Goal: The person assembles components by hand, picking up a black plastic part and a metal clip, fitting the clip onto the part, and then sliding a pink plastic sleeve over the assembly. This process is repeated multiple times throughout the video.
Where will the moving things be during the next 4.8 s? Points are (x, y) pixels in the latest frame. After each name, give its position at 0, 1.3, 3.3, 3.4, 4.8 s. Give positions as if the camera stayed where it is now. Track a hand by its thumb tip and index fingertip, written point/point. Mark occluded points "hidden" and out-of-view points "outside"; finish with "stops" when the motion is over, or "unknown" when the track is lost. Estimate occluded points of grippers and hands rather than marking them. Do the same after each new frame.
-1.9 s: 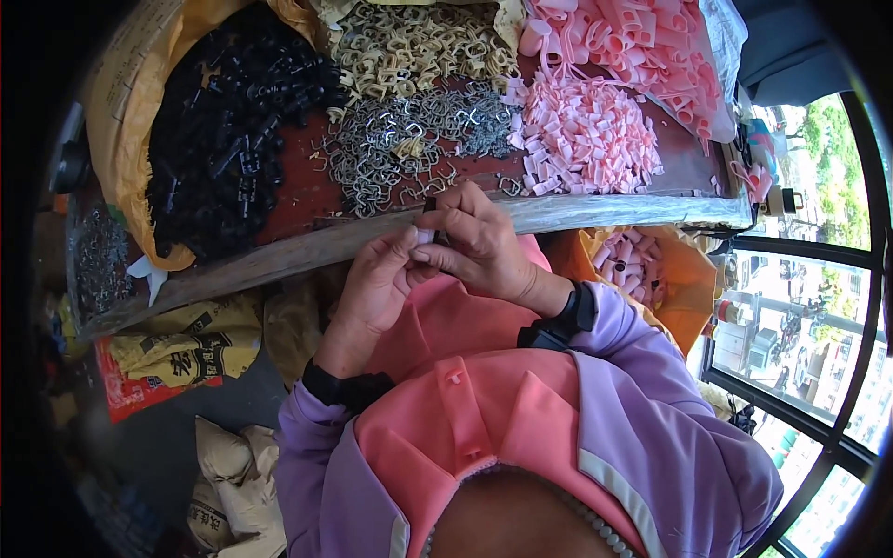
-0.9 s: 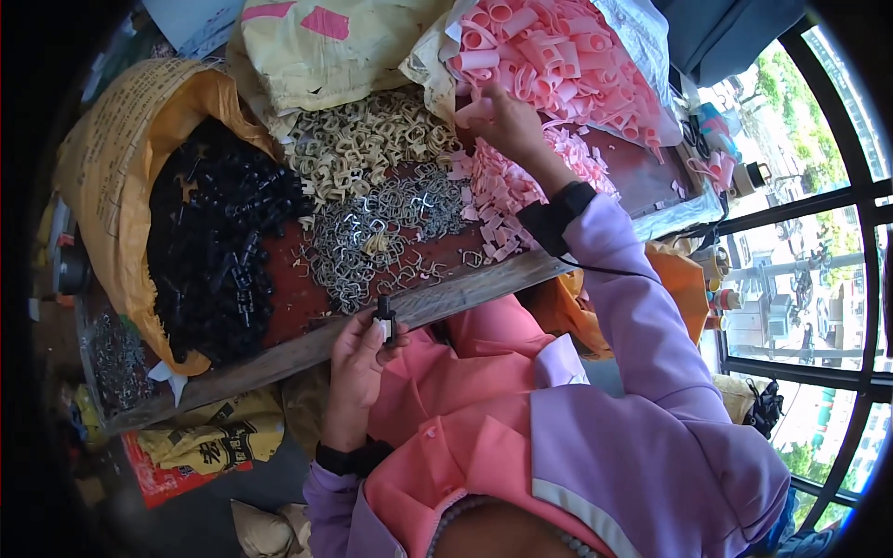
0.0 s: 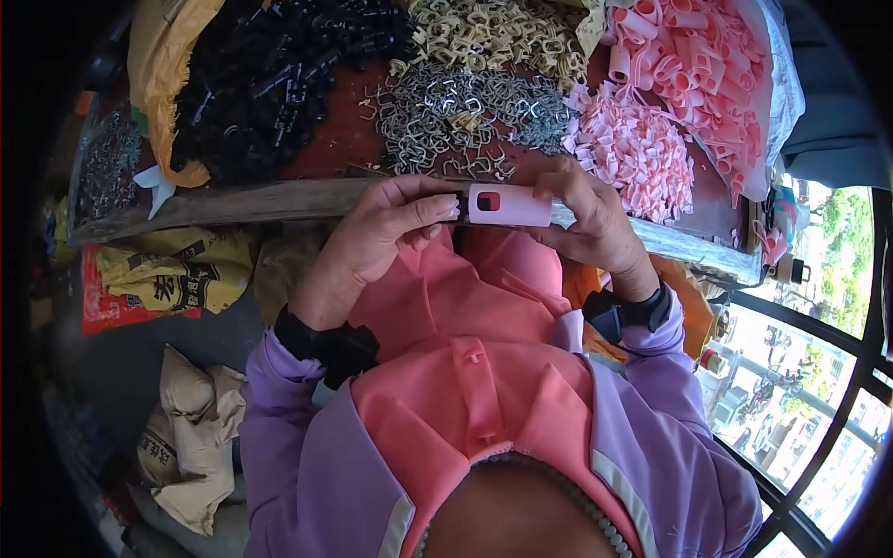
black plastic part with beige clip: (459, 206) (486, 242) hidden hidden hidden
left hand: (445, 203)/(459, 189) (473, 232)/(483, 197) (306, 126)/(290, 117) (299, 127)/(284, 114) (412, 183)/(417, 152)
right hand: (533, 230)/(532, 195) (483, 296)/(445, 217) (627, 333)/(628, 327) (626, 334)/(628, 330) (565, 171)/(573, 170)

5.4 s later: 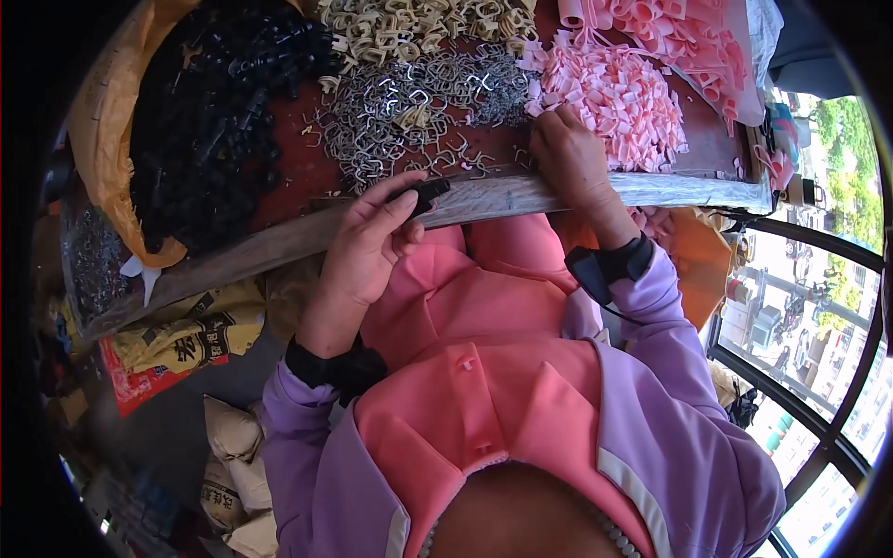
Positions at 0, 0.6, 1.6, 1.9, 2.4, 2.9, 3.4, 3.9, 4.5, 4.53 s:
black plastic part: (423, 194) (483, 198) (447, 206) (437, 202) (428, 183) (410, 184) (404, 160) (409, 159) (432, 173) (431, 172)
metal wire clip: hidden hidden hidden hidden hidden hidden (425, 143) (440, 160) (449, 170) (449, 169)
left hand: (406, 200)/(422, 179) (453, 198)/(476, 179) (437, 204)/(451, 189) (425, 199)/(442, 186) (399, 192)/(424, 178) (382, 197)/(405, 185) (376, 182)/(396, 163) (386, 182)/(402, 158) (409, 196)/(421, 168) (409, 194)/(422, 167)
right hand: (537, 132)/(543, 130) (497, 217)/(499, 209) (460, 209)/(462, 202) (450, 202)/(449, 194) (459, 193)/(457, 178) (448, 129)/(453, 116) (433, 148)/(436, 153) (449, 164)/(450, 169) (453, 175)/(447, 174) (454, 176)/(447, 172)

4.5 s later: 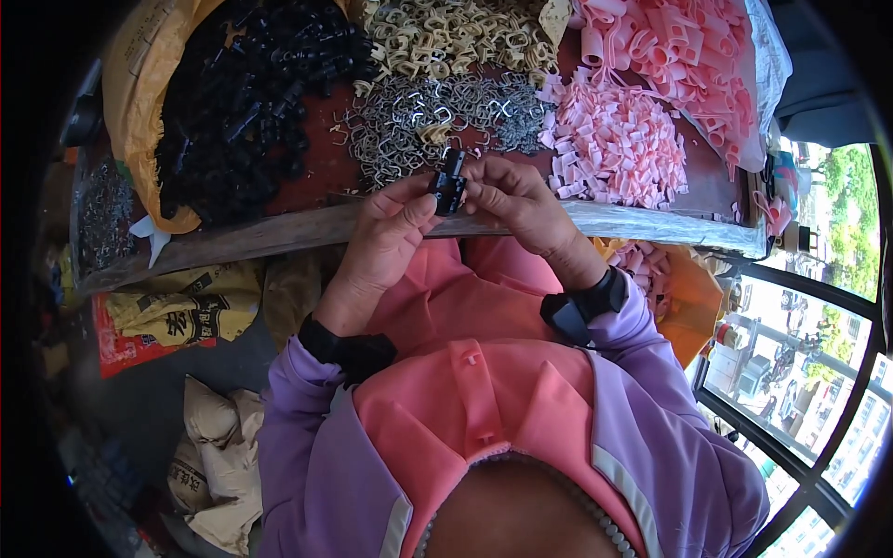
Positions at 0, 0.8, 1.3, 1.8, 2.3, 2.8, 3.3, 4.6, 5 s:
black plastic part: (449, 183) (454, 174) (451, 174) (464, 185) (474, 196) (468, 201) (409, 179) (452, 203) (450, 213)
metal wire clip: (465, 183) (472, 165) (467, 184) (473, 191) hidden hidden hidden hidden hidden
beige plastic clip: (435, 131) (435, 131) (435, 131) (435, 131) (435, 131) (435, 131) (433, 130) (467, 203) (454, 209)
left hand: (426, 200)/(441, 177) (430, 193)/(444, 172) (429, 194)/(440, 168) (440, 202)/(452, 183) (450, 208)/(462, 195) (446, 212)/(463, 199) (392, 195)/(410, 183) (430, 199)/(443, 193) (431, 206)/(442, 204)
right hand: (469, 190)/(462, 186) (475, 177)/(475, 156) (478, 180)/(472, 176) (487, 194)/(487, 193) (489, 215)/(493, 210) (472, 228)/(483, 220) (448, 155)/(453, 142) (469, 190)/(464, 181) (455, 198)/(458, 186)

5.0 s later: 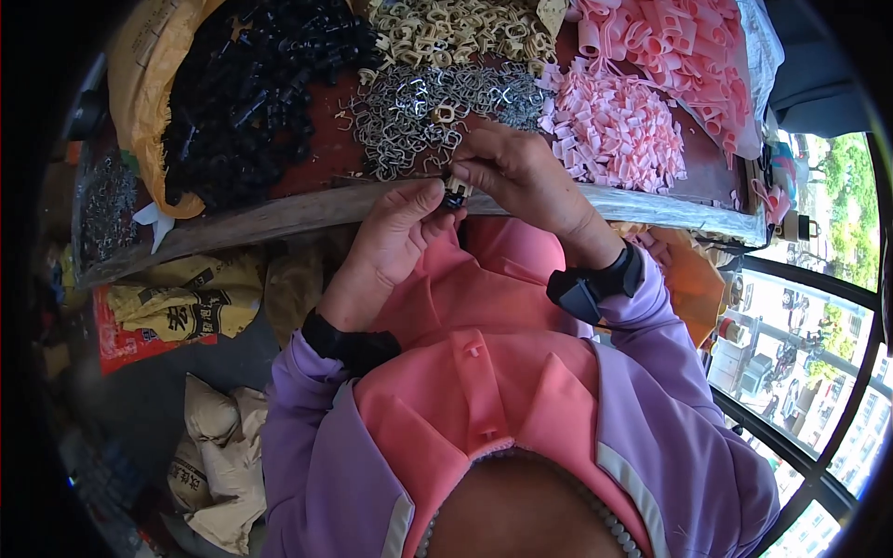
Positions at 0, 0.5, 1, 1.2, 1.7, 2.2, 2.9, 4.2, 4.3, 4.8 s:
black plastic part: (453, 193) (462, 192) (476, 184) (475, 183) (486, 186) (488, 198) (470, 181) (474, 172) (471, 170) (462, 176)
beige plastic clip: (458, 186) (464, 181) (476, 192) (475, 190) (490, 195) (492, 206) (475, 187) (472, 174) (471, 173) (458, 181)
pink plastic sleeve: (589, 36) (589, 36) (589, 36) (589, 36) (589, 36) (589, 36) (589, 36) (597, 34) (589, 34) (638, 56)
left hand: (435, 185)/(446, 184) (445, 186)/(457, 180) (457, 189)/(473, 187) (455, 189)/(470, 183) (470, 195)/(482, 183) (472, 203)/(484, 195) (462, 181)/(474, 182) (463, 170)/(476, 174) (462, 169)/(473, 169) (450, 177)/(457, 170)
right hand: (459, 174)/(462, 163) (469, 169)/(480, 170) (552, 148)/(567, 143) (559, 147)/(575, 147) (506, 190)/(511, 183) (498, 192)/(498, 192) (566, 149)/(571, 138) (574, 55)/(593, 49) (573, 49)/(593, 40) (650, 51)/(644, 55)

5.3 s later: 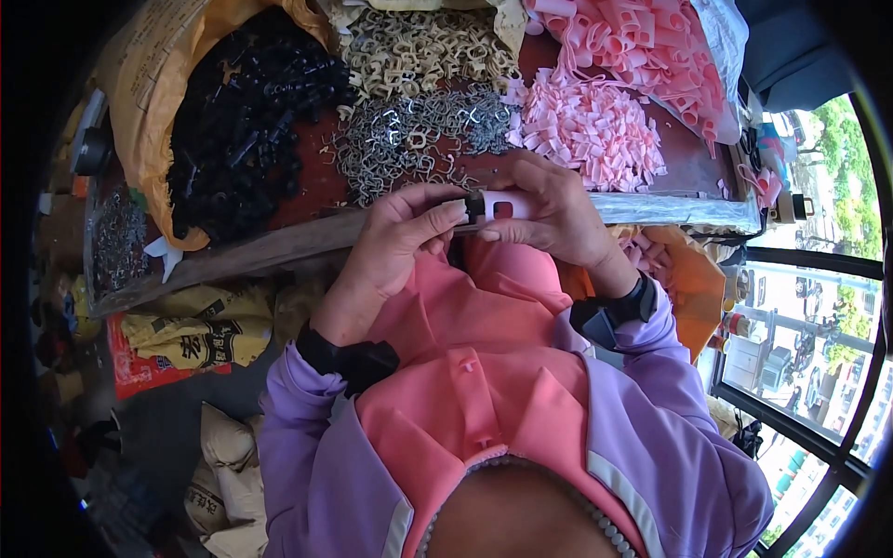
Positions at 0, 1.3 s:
pink plastic sleeve: (508, 208) (543, 246)
left hand: (450, 204)/(458, 192) (441, 224)/(436, 194)
right hand: (495, 224)/(504, 184) (553, 261)/(555, 221)

